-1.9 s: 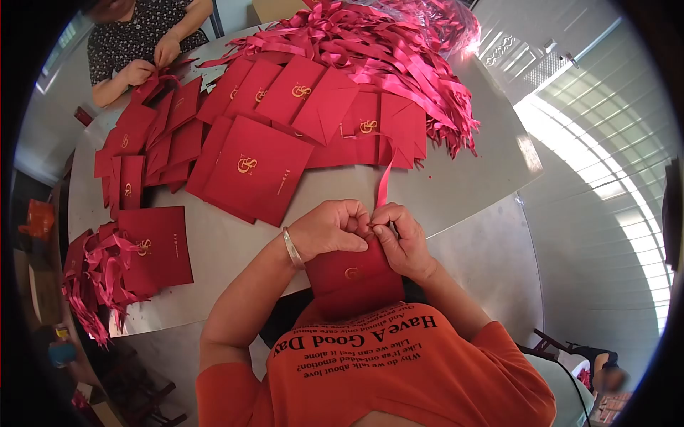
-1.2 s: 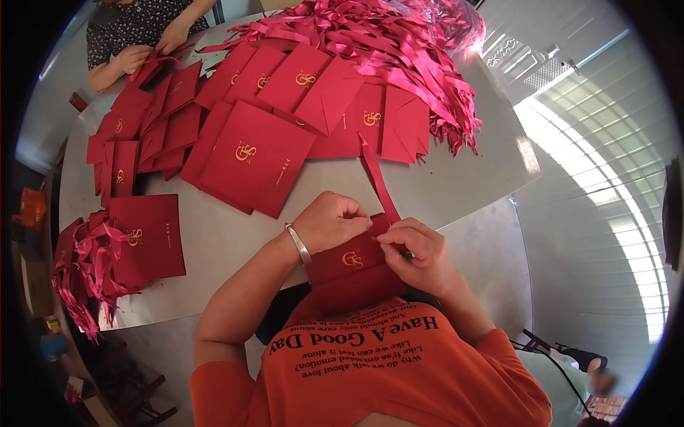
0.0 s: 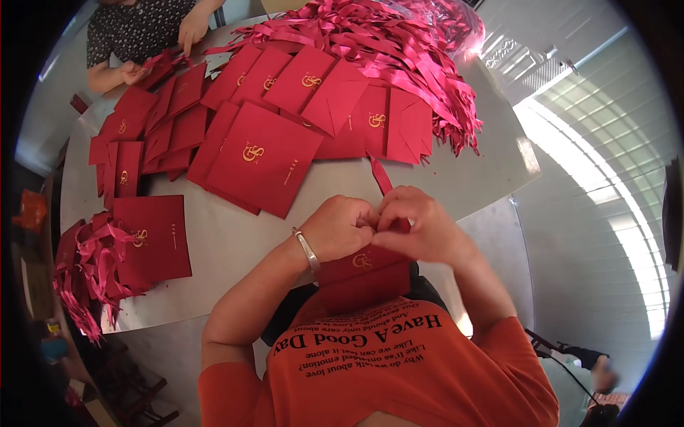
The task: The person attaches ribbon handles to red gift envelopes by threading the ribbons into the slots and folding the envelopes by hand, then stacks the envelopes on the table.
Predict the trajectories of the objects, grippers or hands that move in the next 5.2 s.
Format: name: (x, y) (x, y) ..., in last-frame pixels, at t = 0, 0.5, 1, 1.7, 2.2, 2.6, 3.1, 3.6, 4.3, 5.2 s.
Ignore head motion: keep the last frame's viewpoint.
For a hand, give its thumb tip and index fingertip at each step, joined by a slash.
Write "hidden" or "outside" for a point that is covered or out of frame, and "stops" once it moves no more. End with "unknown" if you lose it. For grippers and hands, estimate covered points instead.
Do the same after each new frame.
red gift envelope with gold logo: (362, 271) (370, 272) (378, 277) (373, 276) (368, 271) (366, 271) (366, 269) (365, 268) (367, 272) (389, 267)
pink satin ribbon: (384, 186) (402, 246) (406, 261) (417, 234) (400, 219) (400, 219) (431, 222) (414, 245) (379, 219) (404, 215)
left hand: (368, 231)/(374, 228) (377, 239)/(381, 232) (385, 251)/(389, 241) (379, 245)/(381, 239) (370, 235)/(371, 228) (369, 234)/(369, 227) (368, 231)/(366, 225) (369, 231)/(366, 227) (363, 233)/(374, 216) (366, 234)/(371, 215)
right hand: (387, 220)/(388, 212) (389, 223)/(376, 216) (387, 236)/(370, 233) (379, 206)/(371, 196) (398, 196)/(412, 190) (392, 175)/(398, 170) (470, 212)/(476, 204) (439, 288)/(467, 266) (386, 227)/(393, 222) (410, 226)/(416, 224)

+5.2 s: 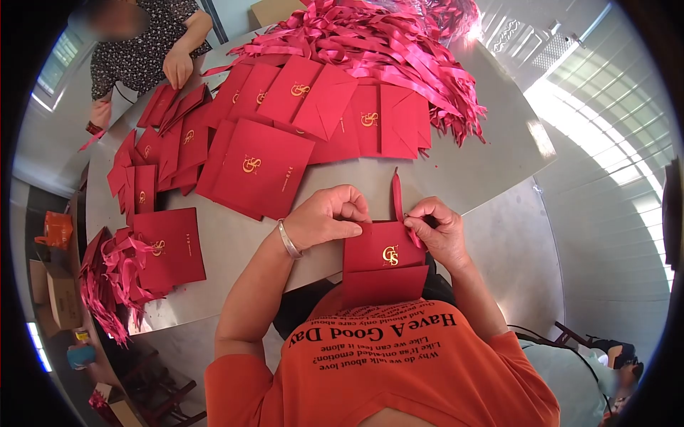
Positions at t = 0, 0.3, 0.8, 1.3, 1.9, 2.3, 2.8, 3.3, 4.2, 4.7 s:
red gift envelope with gold logo: (385, 265) (383, 266) (375, 265) (370, 267) (368, 267) (368, 276) (368, 272) (371, 270) (386, 264) (385, 265)
pink satin ribbon: (400, 211) (396, 211) (391, 201) (387, 199) (383, 197) (384, 201) (380, 193) (380, 196) (398, 237) (389, 233)
left hand: (358, 233)/(361, 214) (359, 234)/(362, 216) (363, 231)/(364, 222) (360, 224)/(359, 222) (348, 226)/(360, 222) (350, 228)/(358, 223) (345, 225)/(347, 218) (342, 227)/(346, 216) (355, 235)/(365, 219) (354, 237)/(365, 224)
right hand: (406, 223)/(412, 220) (402, 221)/(409, 222) (388, 236)/(381, 230) (371, 241)/(371, 236) (369, 237)/(370, 234) (361, 239)/(364, 237) (353, 232)/(358, 228) (348, 234)/(356, 224) (370, 234)/(359, 223) (363, 216)/(361, 199)

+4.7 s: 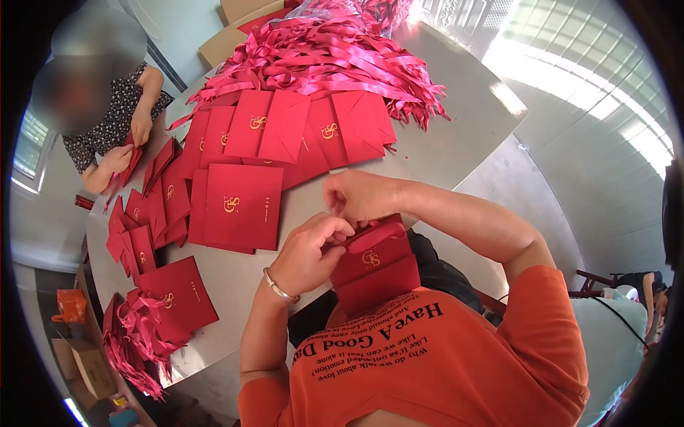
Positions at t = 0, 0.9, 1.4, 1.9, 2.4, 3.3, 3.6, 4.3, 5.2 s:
red gift envelope with gold logo: (374, 267) (377, 267) (379, 264) (367, 278) (365, 280) (366, 275) (369, 276) (369, 281) (359, 272)
pink satin ribbon: (372, 235) (362, 236) (365, 233) (357, 245) (349, 243) (355, 246) (357, 246) (360, 248) (358, 241)
left hand: (338, 248)/(344, 233) (342, 247)/(346, 236) (340, 240)/(346, 231) (331, 249)/(342, 238) (330, 262)/(333, 242) (333, 260)/(344, 240) (336, 265)/(344, 240) (341, 266)/(349, 243) (396, 320)/(402, 280)
right hand: (342, 226)/(337, 211) (329, 173)/(328, 172) (380, 187)/(387, 182) (367, 184)/(376, 180) (360, 257)/(353, 249) (381, 206)/(387, 206) (369, 217)/(386, 215) (361, 224)/(370, 220) (357, 189)/(352, 186)

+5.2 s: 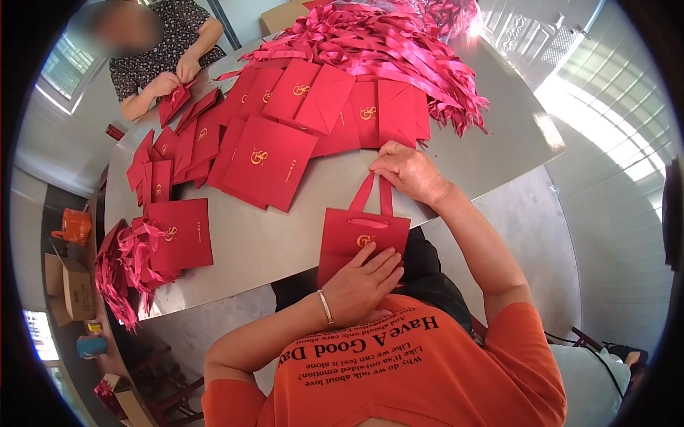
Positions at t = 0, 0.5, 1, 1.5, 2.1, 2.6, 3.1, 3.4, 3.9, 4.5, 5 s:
red gift envelope with gold logo: (361, 252) (343, 241) (272, 210) (324, 225) (341, 252) (341, 255) (350, 237) (349, 236) (351, 224) (351, 229) (344, 230)
pink satin ribbon: (369, 222) (358, 214) (285, 143) (279, 185) (322, 189) (333, 183) (344, 168) (341, 172) (328, 169) (328, 164) (327, 162)
pink satin ribbon: hidden hidden hidden hidden hidden hidden hidden (389, 47) (353, 123) (350, 139) (364, 154)
left hand: (385, 310)/(401, 272) (357, 289)/(376, 270) (241, 234)/(235, 209) (258, 248)/(241, 226) (313, 231)/(309, 221) (320, 221)/(321, 207) (334, 201)/(337, 191) (333, 202)/(338, 194) (331, 202)/(338, 195) (336, 195)/(331, 196) (326, 212)/(332, 185)
right hand: (381, 172)/(377, 168) (387, 167)/(383, 162) (382, 176)/(375, 180) (340, 194)/(331, 169) (353, 223)/(348, 202) (388, 67)/(392, 58) (384, 45)/(391, 39) (382, 45)/(390, 38) (356, 167)/(352, 165) (332, 180)/(334, 173) (391, 136)/(390, 131)

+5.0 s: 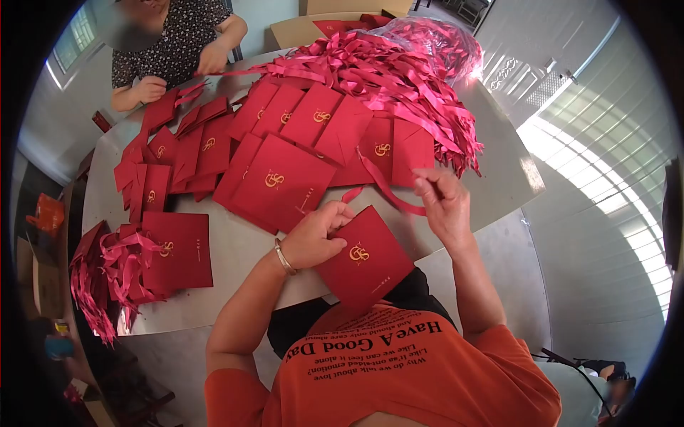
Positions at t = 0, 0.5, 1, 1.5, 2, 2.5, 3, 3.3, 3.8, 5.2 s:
red gift envelope with gold logo: (362, 262) (365, 285) (368, 288) (371, 287) (377, 289) (374, 284) (367, 284) (368, 282) (369, 286) (380, 304)
pink satin ribbon: (351, 195) (365, 210) (366, 211) (368, 211) (371, 211) (365, 210) (357, 214) (360, 214) (360, 214) (337, 246)
pink satin ribbon: (391, 193) (400, 193) (398, 189) (401, 188) (406, 188) (412, 190) (409, 206) (408, 205) (423, 216) (423, 263)
left hand: (345, 244)/(353, 218) (357, 259)/(367, 236) (366, 261)/(366, 240) (364, 260)/(369, 244) (368, 262)/(367, 243) (372, 257)/(368, 242) (372, 242)/(364, 247) (368, 240)/(366, 245) (369, 245)/(370, 244) (376, 279)/(376, 267)
right hand: (418, 181)/(417, 175) (376, 238)/(374, 230) (383, 235)/(377, 231) (385, 237)/(384, 231) (385, 238)/(383, 234) (402, 238)/(402, 233) (387, 258)/(388, 253) (389, 253)/(390, 248) (383, 255)/(388, 253) (379, 267)/(365, 264)

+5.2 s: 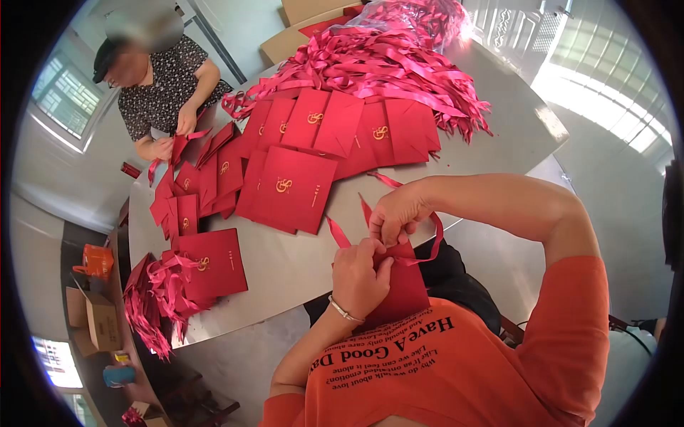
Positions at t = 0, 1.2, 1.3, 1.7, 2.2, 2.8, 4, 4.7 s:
red gift envelope with gold logo: (391, 285) (388, 289) (389, 289) (389, 289) (376, 287) (372, 286) (363, 284) (360, 282)
pink satin ribbon: (436, 237) (410, 226) (412, 223) (414, 221) (403, 256) (365, 243) (357, 233) (344, 229)
left hand: (386, 260)/(380, 248) (383, 259)/(376, 248) (383, 258)/(376, 249) (380, 256)/(375, 247) (350, 259)/(366, 247) (352, 260)/(369, 247) (337, 271)/(337, 256) (340, 268)/(334, 255)
right hand: (390, 248)/(378, 248) (369, 176)/(374, 168) (384, 181)/(392, 173) (388, 181)/(397, 183) (396, 215)/(399, 215) (374, 242)/(367, 240) (366, 243)/(358, 240) (354, 249)/(351, 244)

